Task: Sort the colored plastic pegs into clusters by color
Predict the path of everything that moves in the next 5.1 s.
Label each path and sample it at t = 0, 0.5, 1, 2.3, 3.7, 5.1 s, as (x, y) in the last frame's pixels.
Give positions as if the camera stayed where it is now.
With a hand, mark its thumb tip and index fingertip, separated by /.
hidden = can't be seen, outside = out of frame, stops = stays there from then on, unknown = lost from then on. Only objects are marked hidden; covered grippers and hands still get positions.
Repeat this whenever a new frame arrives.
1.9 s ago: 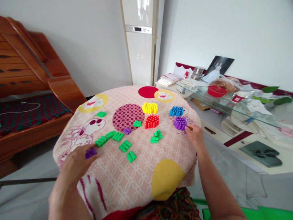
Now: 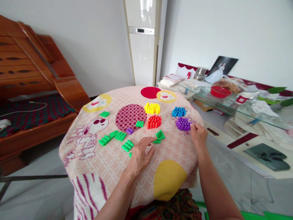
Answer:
purple peg block: (130, 130) (130, 129) (158, 144) (192, 123) hidden hidden
left hand: (154, 147)/(157, 140) (131, 129)/(132, 125) (159, 144)/(163, 138) (156, 143)/(160, 141) (153, 145)/(155, 140) (156, 141)/(158, 137)
right hand: (192, 125)/(191, 130) (191, 131)/(190, 135) (163, 144)/(160, 142) (195, 118)/(193, 123) (164, 137)/(163, 135) (164, 138)/(161, 138)

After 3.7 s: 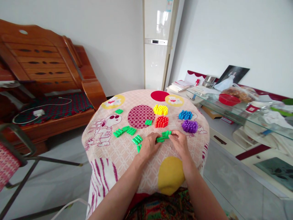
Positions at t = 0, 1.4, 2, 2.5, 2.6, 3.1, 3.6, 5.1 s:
green peg block: (160, 139) (164, 135) stops
green peg block: (131, 131) (131, 131) (131, 131) (136, 131) (136, 131) (141, 128) (165, 132) hidden
green peg block: (118, 133) (118, 133) (118, 133) (118, 133) (118, 133) (118, 133) (118, 133) (153, 133)
left hand: (159, 143)/(161, 138) (162, 139)/(164, 135) (145, 131)/(147, 124) (136, 133)/(138, 130) (136, 132)/(137, 126) (142, 130)/(142, 123) (164, 138)/(168, 128) (155, 134)/(155, 128)

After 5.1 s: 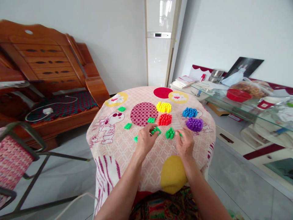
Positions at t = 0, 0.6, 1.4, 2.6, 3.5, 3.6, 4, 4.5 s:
green peg block: (156, 131) (168, 124) (176, 134) hidden hidden hidden hidden hidden
green peg block: (128, 126) (128, 126) (128, 126) (128, 126) (149, 124) (155, 126) (165, 129) (165, 129)
left hand: (157, 132)/(158, 126) (165, 126)/(171, 121) (174, 131)/(179, 135) (147, 126)/(153, 124) (150, 126)/(151, 122) (157, 128)/(158, 125) (166, 127)/(165, 127) (165, 129)/(166, 129)
right hand: (178, 133)/(175, 133) (180, 133)/(177, 131) (186, 132)/(183, 130) (181, 132)/(178, 130) (183, 132)/(181, 128) stops

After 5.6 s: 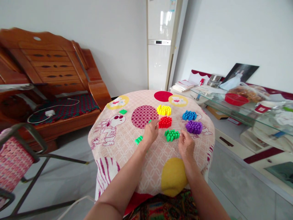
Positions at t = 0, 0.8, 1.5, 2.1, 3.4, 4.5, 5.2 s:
green peg block: (150, 122) (168, 129) hidden hidden hidden hidden hidden
green peg block: (123, 112) (123, 112) (123, 112) (126, 113) (165, 135) hidden hidden
green peg block: (139, 140) (139, 140) (139, 140) (139, 140) (139, 140) (164, 140) (167, 141)
left hand: (157, 126)/(161, 121) (164, 130)/(166, 129) (155, 120)/(157, 119) (127, 115)/(126, 114) (167, 140)/(166, 133) (166, 142)/(166, 139) (164, 139)/(163, 142)

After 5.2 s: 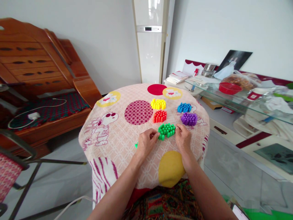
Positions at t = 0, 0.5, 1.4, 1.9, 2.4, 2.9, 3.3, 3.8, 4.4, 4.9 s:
green peg block: (136, 145) (136, 145) (148, 132) (159, 132) hidden hidden hidden hidden hidden hidden
bunch of purple pegs: (189, 119) (189, 119) (189, 119) (189, 119) (188, 119) (165, 121) (140, 117) (139, 129) stops
bunch of red pegs: (160, 116) (160, 116) (160, 116) (160, 116) (160, 116) (156, 117) (139, 109) (141, 109) (131, 111) (130, 111)
bunch of yellow pegs: (158, 104) (158, 104) (158, 104) (158, 104) (158, 104) (158, 104) (158, 104) (158, 104) (135, 111) (131, 111)
bunch of blue pegs: (184, 108) (184, 108) (184, 108) (184, 108) (184, 108) (184, 108) (184, 108) (176, 109) (165, 110) (159, 110)
bunch of green pegs: (167, 130) (167, 130) (167, 130) (167, 130) (167, 129) (147, 121) (130, 104) (130, 104) (128, 101) (128, 101)
left hand: (158, 134)/(158, 137) (162, 132)/(160, 137) (150, 134)/(151, 132) (151, 131)/(154, 128) (165, 136)/(165, 124) (149, 127)/(150, 118) (130, 106)/(127, 100) (130, 108)/(127, 104) (127, 105)/(129, 104) (126, 106)/(126, 104)
right hand: (177, 128)/(174, 126) (177, 128)/(174, 126) (177, 128)/(174, 126) (178, 128)/(174, 126) (196, 119)/(196, 116) (164, 115)/(164, 111) (147, 109)/(145, 105) (177, 101)/(178, 100) (138, 114)/(134, 111) (159, 123)/(155, 120)

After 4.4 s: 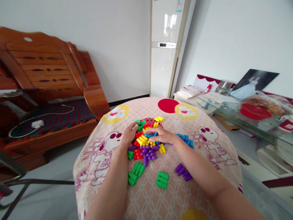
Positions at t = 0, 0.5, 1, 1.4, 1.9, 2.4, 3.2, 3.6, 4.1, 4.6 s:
bunch of purple pegs: (147, 153) (147, 153) (147, 153) (147, 153) (141, 154) (139, 145) stops
bunch of red pegs: (141, 134) (142, 138) (142, 138) (142, 138) (142, 138) (156, 129) (140, 148) (147, 145) stops
bunch of yellow pegs: (147, 140) (148, 156) (148, 156) (148, 156) (145, 142) (157, 149) (154, 155) stops
bunch of blue pegs: (183, 139) (178, 142) (161, 138) (160, 146) (156, 144) (150, 170) stops
left hand: (137, 125)/(139, 122) (136, 126)/(136, 122) (140, 131)/(141, 128) (136, 127)/(137, 123) (135, 128)/(136, 127) (135, 127)/(136, 127) (142, 122)/(143, 122) (138, 122)/(139, 121) (136, 124)/(136, 124) (135, 125)/(135, 124)
right hand: (149, 141)/(145, 136) (179, 161)/(172, 153) (164, 138)/(162, 131) (175, 180)/(171, 151) (143, 171)/(142, 149) (154, 117)/(155, 113) (157, 146)/(152, 145) (164, 140)/(159, 137) (159, 135)/(158, 136) (163, 132)/(165, 134)

